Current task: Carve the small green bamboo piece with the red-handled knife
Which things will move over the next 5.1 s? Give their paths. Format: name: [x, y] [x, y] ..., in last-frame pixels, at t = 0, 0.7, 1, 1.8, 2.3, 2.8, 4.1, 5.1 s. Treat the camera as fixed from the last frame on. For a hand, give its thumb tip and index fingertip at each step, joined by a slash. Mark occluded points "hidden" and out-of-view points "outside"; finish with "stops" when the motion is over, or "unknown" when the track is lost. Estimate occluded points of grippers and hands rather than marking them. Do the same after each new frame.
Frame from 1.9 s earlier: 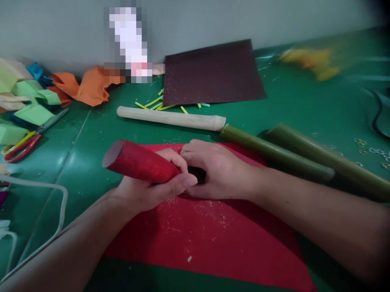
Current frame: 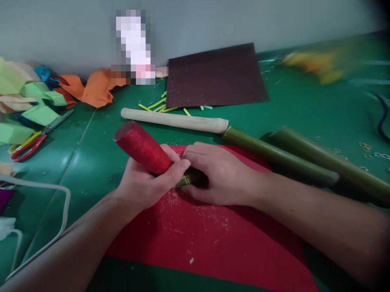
red-handled carving knife: [147, 152] [148, 175] [155, 209] [155, 143] [156, 142] hidden [144, 232] [156, 140]
small green bamboo piece: [186, 178] [184, 176] [187, 175] [179, 177] [179, 177] [181, 177] [181, 177] [177, 179]
left hand: [184, 162]/[179, 169] [191, 192]/[169, 179] [194, 195]/[170, 189] [184, 156]/[170, 163] [185, 155]/[170, 167] unknown

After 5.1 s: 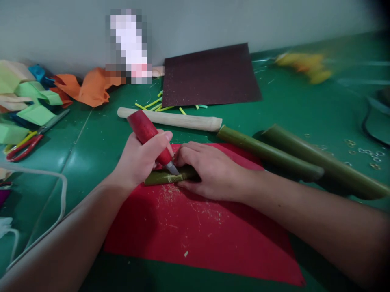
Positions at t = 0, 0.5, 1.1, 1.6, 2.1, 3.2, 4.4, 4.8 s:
red-handled carving knife: [151, 139] [156, 140] [146, 140] [130, 148] [119, 156] [133, 157] [122, 138] hidden
small green bamboo piece: [172, 176] [172, 176] [171, 176] [172, 173] [172, 172] [179, 171] [172, 171] [177, 170]
left hand: [171, 134]/[165, 153] [172, 132]/[163, 151] [168, 134]/[167, 153] [159, 135]/[157, 145] [143, 140]/[149, 156] [171, 157]/[163, 166] [159, 136]/[159, 146] unknown

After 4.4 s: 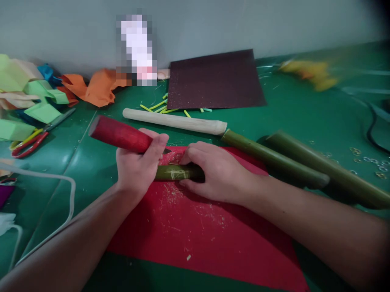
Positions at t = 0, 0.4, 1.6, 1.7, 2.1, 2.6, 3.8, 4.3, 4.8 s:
red-handled carving knife: [129, 139] hidden hidden [136, 162] [133, 154] [152, 141] [154, 143] [156, 154] [157, 157]
small green bamboo piece: [176, 173] [180, 172] [180, 174] [182, 172] [183, 171] [190, 170] [190, 174] stops
right hand: [183, 178]/[185, 167] [186, 178]/[187, 169] [191, 179]/[182, 170] [189, 177]/[183, 169] [187, 178]/[184, 167] [181, 176]/[181, 165] [181, 180]/[175, 164] [183, 179]/[180, 170] [183, 180]/[180, 171]

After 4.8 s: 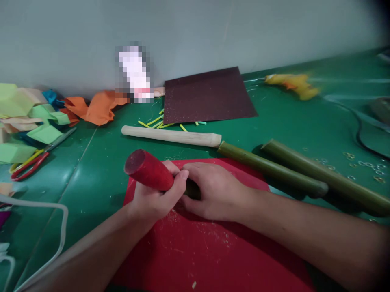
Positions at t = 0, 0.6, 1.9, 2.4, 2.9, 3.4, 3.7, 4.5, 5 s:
red-handled carving knife: [154, 174] [155, 166] [127, 180] [129, 185] [133, 179] [137, 165] [143, 174] [140, 170] [145, 167]
small green bamboo piece: [192, 189] [191, 188] [183, 187] [182, 187] [181, 186] [183, 186] [187, 187] stops
left hand: [185, 173]/[181, 183] [185, 171]/[178, 184] [171, 171]/[171, 177] [161, 177]/[167, 180] [168, 162]/[165, 157] [168, 169]/[168, 181] [178, 178]/[174, 187] [176, 167]/[174, 177] [177, 167]/[174, 186]

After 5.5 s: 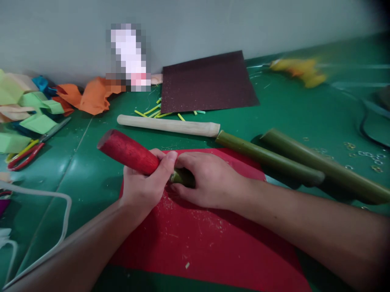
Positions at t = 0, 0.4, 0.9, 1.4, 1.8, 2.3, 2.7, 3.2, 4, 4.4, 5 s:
red-handled carving knife: [135, 156] [135, 156] [141, 157] [141, 155] [144, 158] [144, 162] [148, 168] [132, 162] [141, 167] [144, 162] [145, 163]
left hand: [174, 153]/[172, 171] [174, 152]/[170, 170] [177, 158]/[173, 174] [174, 160]/[168, 179] [178, 161]/[171, 176] [179, 165]/[171, 183] [181, 165]/[173, 186] [175, 158]/[171, 174] [182, 168]/[174, 184] [181, 162]/[175, 172] [184, 167]/[174, 184]
right hand: [177, 184]/[172, 173] [176, 184]/[172, 173] [176, 184]/[173, 173] [177, 184]/[178, 176] stops

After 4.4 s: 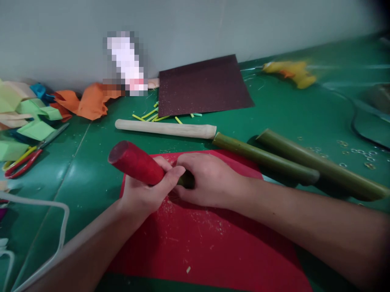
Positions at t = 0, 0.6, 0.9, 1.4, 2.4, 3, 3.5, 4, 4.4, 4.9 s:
red-handled carving knife: [142, 166] [142, 168] [131, 168] [143, 169] [144, 169] [131, 165] [140, 168] [142, 167] [130, 169] [141, 169]
left hand: [178, 166]/[173, 175] [182, 171]/[172, 187] [176, 162]/[171, 173] [183, 172]/[171, 188] [182, 174]/[172, 187] [175, 163]/[168, 181] [179, 166]/[173, 176] [182, 173]/[171, 187] [176, 162]/[171, 172] [182, 172]/[171, 186]

